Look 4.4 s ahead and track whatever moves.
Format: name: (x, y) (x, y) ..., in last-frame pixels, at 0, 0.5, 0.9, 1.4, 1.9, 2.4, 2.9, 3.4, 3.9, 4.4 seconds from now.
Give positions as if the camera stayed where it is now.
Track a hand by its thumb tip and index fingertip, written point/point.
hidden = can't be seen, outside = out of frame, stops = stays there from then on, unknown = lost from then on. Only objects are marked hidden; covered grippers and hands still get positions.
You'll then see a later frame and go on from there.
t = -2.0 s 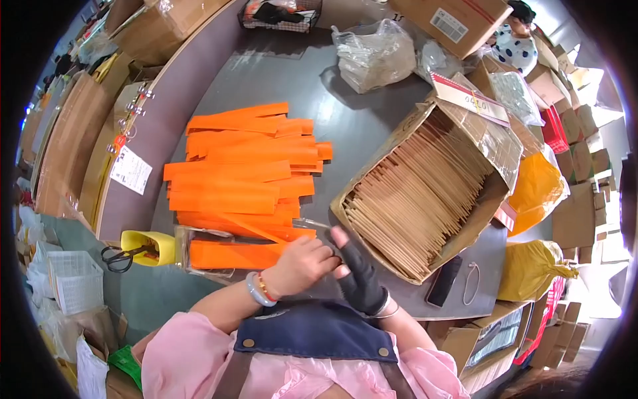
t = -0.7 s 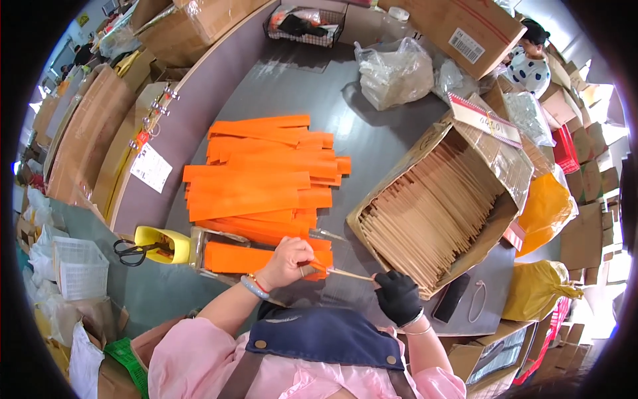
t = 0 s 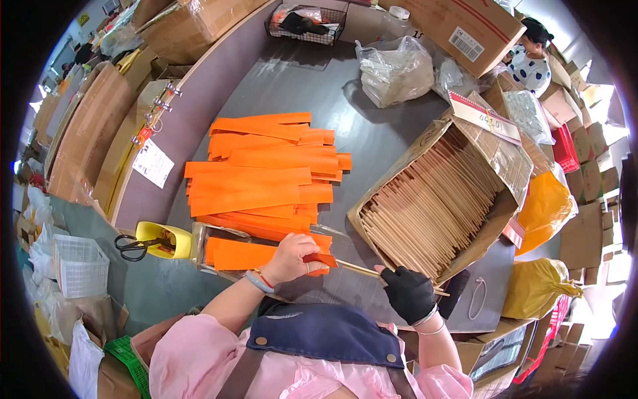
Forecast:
orange paper sleeve: (277, 256) (276, 256) (298, 252) (258, 203) (258, 203) (258, 203) (258, 203) (258, 203) hidden hidden
pair of wooden chopsticks: (391, 278) (384, 283) (319, 259) hidden hidden hidden hidden hidden hidden hidden
orange paper sleeve: hidden hidden hidden (268, 256) (269, 256) (271, 255) (273, 256) (277, 229) (261, 182) (261, 182)
pair of wooden chopsticks: hidden hidden hidden hidden hidden (385, 277) (347, 272) hidden hidden hidden
left hand: (324, 267)/(316, 256) (320, 267)/(318, 262) (332, 269)/(336, 263) (319, 265)/(318, 251) (320, 279)/(311, 258) (317, 266)/(309, 259) (320, 270)/(316, 262) (326, 253)/(329, 241) (316, 270)/(310, 255) (312, 268)/(307, 260)
right hand: (385, 288)/(379, 270) (378, 288)/(376, 279) (374, 267)/(380, 237) (399, 260)/(406, 253) (397, 264)/(406, 256) (389, 282)/(385, 274) (373, 288)/(367, 275) (368, 264)/(383, 236) (401, 263)/(406, 257) (392, 282)/(385, 270)

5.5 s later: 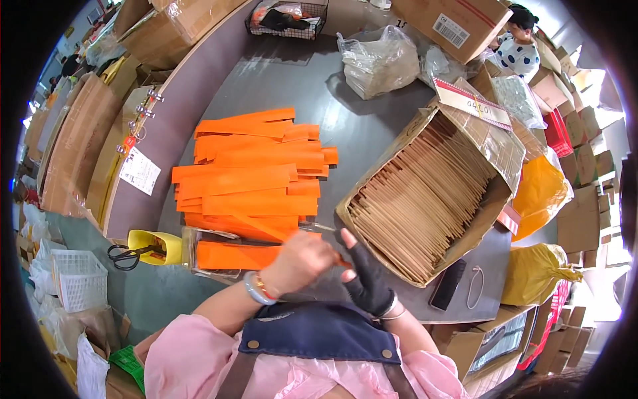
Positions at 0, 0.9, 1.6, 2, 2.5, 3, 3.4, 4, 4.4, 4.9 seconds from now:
orange paper sleeve: (286, 240) (235, 204) (235, 204) hidden hidden hidden hidden hidden hidden hidden
orange paper sleeve: hidden (258, 253) (261, 246) (239, 201) (239, 201) (239, 201) (239, 201) hidden hidden hidden
orange paper sleeve: hidden hidden hidden (257, 256) (261, 256) (262, 253) (268, 258) (235, 182) stops
pair of wooden chopsticks: hidden hidden hidden hidden hidden (376, 267) (337, 268) hidden hidden hidden
left hand: (326, 270)/(331, 262) (307, 268)/(301, 255) (306, 257)/(306, 251) (304, 257)/(305, 238) (308, 265)/(297, 251) (306, 262)/(298, 255) (317, 269)/(311, 261) (307, 245)/(307, 227) (312, 261)/(304, 245) (307, 262)/(300, 254)
right hand: (341, 274)/(348, 234) (401, 256)/(403, 250) (367, 260)/(370, 238) (394, 254)/(401, 242) (391, 256)/(400, 247) (384, 277)/(378, 265) (364, 283)/(359, 270) (400, 242)/(411, 224) (403, 244)/(409, 235) (392, 270)/(388, 261)

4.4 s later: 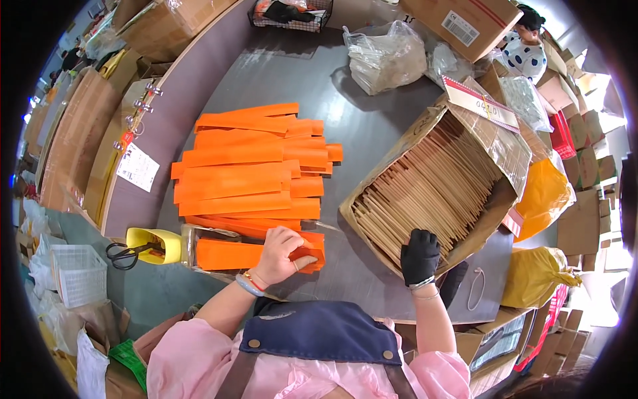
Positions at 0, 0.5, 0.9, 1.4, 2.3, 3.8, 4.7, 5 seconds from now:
orange paper sleeve: (261, 253) (263, 253) (263, 253) (272, 250) (231, 185) hidden hidden hidden
pair of wooden chopsticks: hidden (382, 264) (373, 267) (327, 260) hidden hidden hidden hidden
pair of wooden chopsticks: hidden hidden hidden hidden hidden hidden (369, 269) (339, 270)
left hand: (314, 261)/(306, 244) (309, 262)/(302, 254) (311, 262)/(304, 253) (319, 266)/(321, 258) (310, 261)/(301, 247) (309, 258)/(304, 243) (309, 263)/(301, 255) (323, 272)/(318, 264)
right hand: (406, 244)/(413, 236) (395, 271)/(391, 262) (384, 273)/(382, 266) (366, 266)/(364, 249) (405, 244)/(407, 241) (395, 248)/(401, 243) (380, 277)/(374, 263) (362, 281)/(357, 268)

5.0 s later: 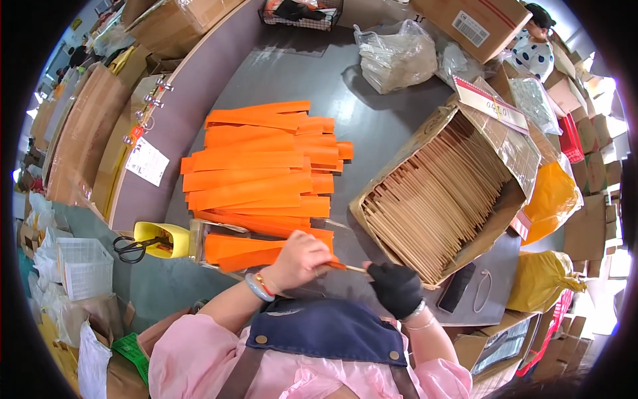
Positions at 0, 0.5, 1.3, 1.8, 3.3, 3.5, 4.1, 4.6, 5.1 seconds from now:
orange paper sleeve: (279, 256) (260, 196) (246, 184) (246, 184) (246, 184) (246, 184) (246, 184) (246, 184) hidden
orange paper sleeve: hidden hidden (270, 249) (279, 256) (228, 140) (228, 140) (228, 140) (244, 111) hidden
pair of wooden chopsticks: hidden hidden (385, 261) (351, 265) hidden hidden hidden hidden hidden
pair of wooden chopsticks: hidden hidden hidden hidden (379, 269) (353, 266) hidden hidden hidden
left hand: (331, 270)/(326, 262) (320, 239)/(320, 226) (319, 261)/(312, 251) (333, 268)/(331, 260) (315, 260)/(308, 253) (325, 267)/(321, 259) (282, 181)/(268, 158) (225, 137)/(222, 122) (253, 223)/(249, 171)
right hand: (370, 279)/(365, 266) (401, 240)/(414, 219) (397, 266)/(396, 259) (371, 278)/(369, 264) (395, 275)/(395, 269) (379, 277)/(378, 268) (406, 264)/(409, 234) (402, 261)/(405, 244) (403, 258)/(405, 242)

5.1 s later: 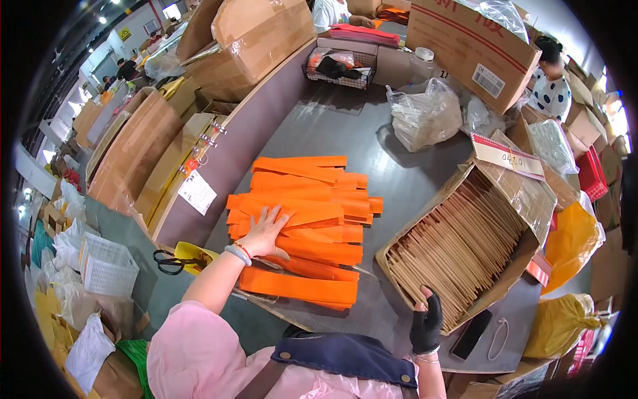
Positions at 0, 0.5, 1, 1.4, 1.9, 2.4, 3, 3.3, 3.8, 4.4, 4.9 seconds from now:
pile of orange paper sleeves: (302, 213) (306, 201) (313, 182) (318, 165) stops
orange paper sleeve: hidden hidden hidden hidden hidden hidden (304, 289) (306, 290) (308, 290) (307, 291) (326, 254)
left hand: (287, 262)/(289, 215) (298, 234)/(301, 193) (301, 226)/(317, 194) (353, 256)/(364, 229) (326, 298)/(334, 270) (331, 305)/(340, 278) (344, 301)/(348, 284) (346, 299)/(346, 286) (349, 306)/(344, 291) (348, 305)/(345, 299) (358, 288)/(361, 277)
right hand: (420, 304)/(424, 290) (424, 307)/(430, 295) (430, 304)/(434, 292) outside/(494, 362) unknown

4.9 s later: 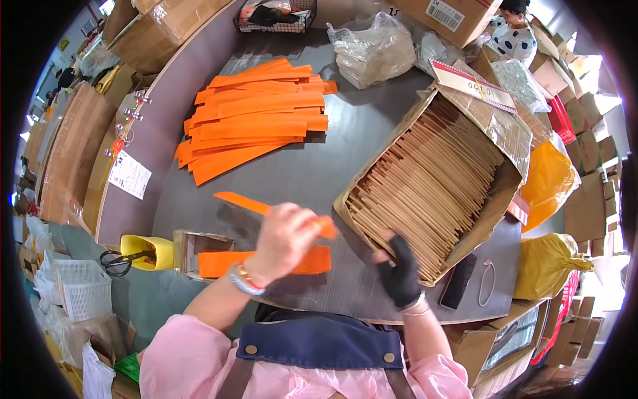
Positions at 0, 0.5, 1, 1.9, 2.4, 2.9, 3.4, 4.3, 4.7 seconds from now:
orange paper sleeve: (273, 212) (236, 174) stops
orange paper sleeve: hidden (262, 262) (262, 261) (268, 217) (231, 192) stops
orange paper sleeve: hidden hidden hidden hidden (264, 261) (264, 260) (286, 251) (238, 200) (238, 200)
pair of wooden chopsticks: hidden hidden hidden hidden hidden (377, 274) (328, 263) hidden hidden
left hand: (317, 246)/(318, 233) (312, 269)/(300, 255) (306, 267)/(297, 262) (312, 252)/(313, 235) (312, 270)/(300, 257) (311, 271)/(302, 262) (328, 271)/(329, 266) (316, 272)/(305, 254) (305, 265)/(300, 259)
right hand: (381, 253)/(388, 230) (413, 240)/(418, 232) (408, 262)/(401, 249) (385, 251)/(394, 227) (412, 237)/(415, 229) (393, 280)/(392, 272) (366, 268)/(377, 232) (399, 243)/(404, 237) (399, 256)/(400, 253)

